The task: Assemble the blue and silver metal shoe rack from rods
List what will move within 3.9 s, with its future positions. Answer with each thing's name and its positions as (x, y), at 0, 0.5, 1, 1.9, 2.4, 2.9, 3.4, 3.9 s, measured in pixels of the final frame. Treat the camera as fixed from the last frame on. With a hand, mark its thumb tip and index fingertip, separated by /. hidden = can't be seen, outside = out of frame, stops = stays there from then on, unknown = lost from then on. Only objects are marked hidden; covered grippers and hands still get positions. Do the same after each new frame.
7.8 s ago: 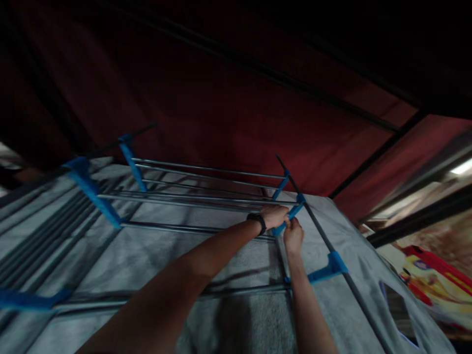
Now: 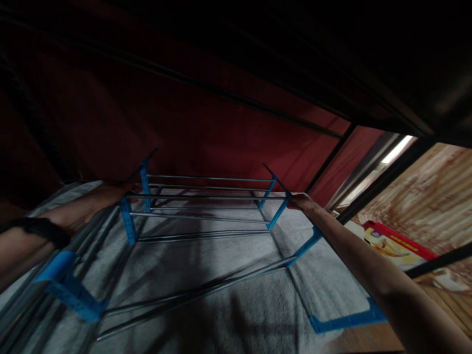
blue and silver shoe rack frame: (210, 236) (211, 248) (211, 263) (213, 257) (213, 257) (213, 254) (208, 258) (211, 261)
silver metal rod: (210, 289) (210, 289) (210, 289) (210, 289) (210, 289) (213, 284) (213, 283) (217, 281)
pair of silver metal rods: (210, 284) (210, 284) (210, 284) (210, 284) (210, 284) (213, 279) (213, 278) (217, 276)

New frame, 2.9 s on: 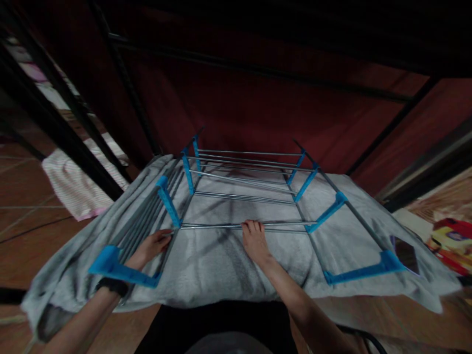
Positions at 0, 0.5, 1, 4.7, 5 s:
left hand: (175, 236)/(173, 235) (176, 227)/(178, 219) (180, 224)/(180, 218) (239, 263)/(246, 259) (294, 221)/(300, 218)
right hand: (245, 233)/(239, 225) (240, 230)/(230, 225) (243, 228)/(231, 223) (250, 225)/(243, 221) (243, 223)/(238, 221)

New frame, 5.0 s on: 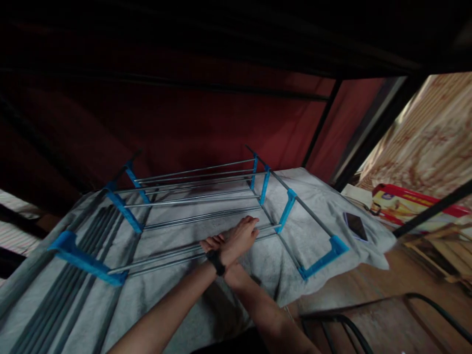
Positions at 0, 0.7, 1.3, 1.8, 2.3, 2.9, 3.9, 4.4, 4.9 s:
pair of silver metal rods: (209, 245) (210, 240) (209, 241) (207, 242) (205, 244) (204, 246) hidden hidden (202, 232)
left hand: (255, 232)/(261, 227) (275, 227)/(280, 221) (275, 227)/(280, 220) (274, 228)/(279, 221) (273, 228)/(278, 221) (272, 228)/(275, 222) unknown
right hand: (204, 251)/(198, 250) (250, 258)/(243, 252) (282, 230)/(279, 220) (281, 226)/(277, 222) (281, 226)/(277, 222) (280, 230)/(275, 224) (278, 233)/(273, 228) stops

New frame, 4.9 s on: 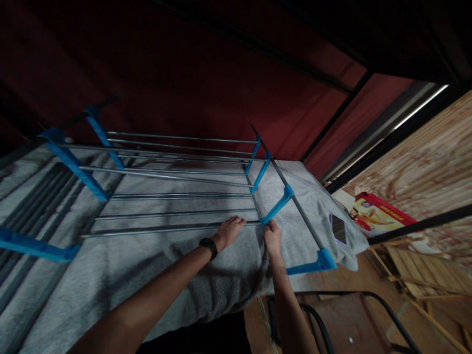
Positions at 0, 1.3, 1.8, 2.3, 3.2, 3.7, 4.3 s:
blue and silver shoe rack frame: (196, 203) (190, 207) (192, 206) (186, 206) (191, 208) stops
silver metal rod: (186, 229) (188, 232) (183, 239) (180, 239) (194, 235) (195, 237) (198, 237)
left hand: (235, 229)/(247, 226) (238, 231)/(243, 229) (115, 311)/(130, 287) (60, 271)/(50, 259) (71, 271)/(76, 265) (75, 272)/(81, 266) (78, 269)/(83, 267)
right hand: (266, 227)/(262, 220) (266, 228)/(263, 220) (266, 234)/(274, 223) (235, 242)/(230, 228) (210, 237)/(194, 235) (211, 239)/(195, 237) (212, 239)/(196, 238)

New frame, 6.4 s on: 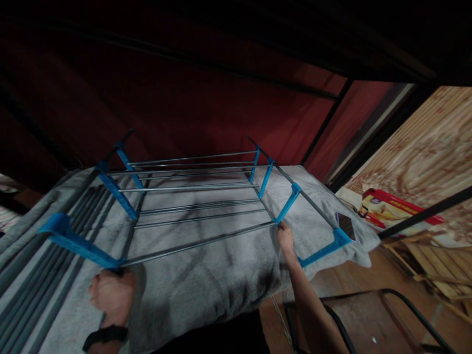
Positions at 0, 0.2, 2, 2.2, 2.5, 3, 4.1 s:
left hand: (127, 271)/(118, 272) (125, 273)/(116, 276) (127, 271)/(97, 271) (128, 272)/(94, 271) (130, 280)/(94, 277) (164, 251)/(166, 237) (179, 220)/(187, 216)
right hand: (281, 231)/(276, 223) (280, 231)/(276, 224) (266, 238)/(270, 224) unknown

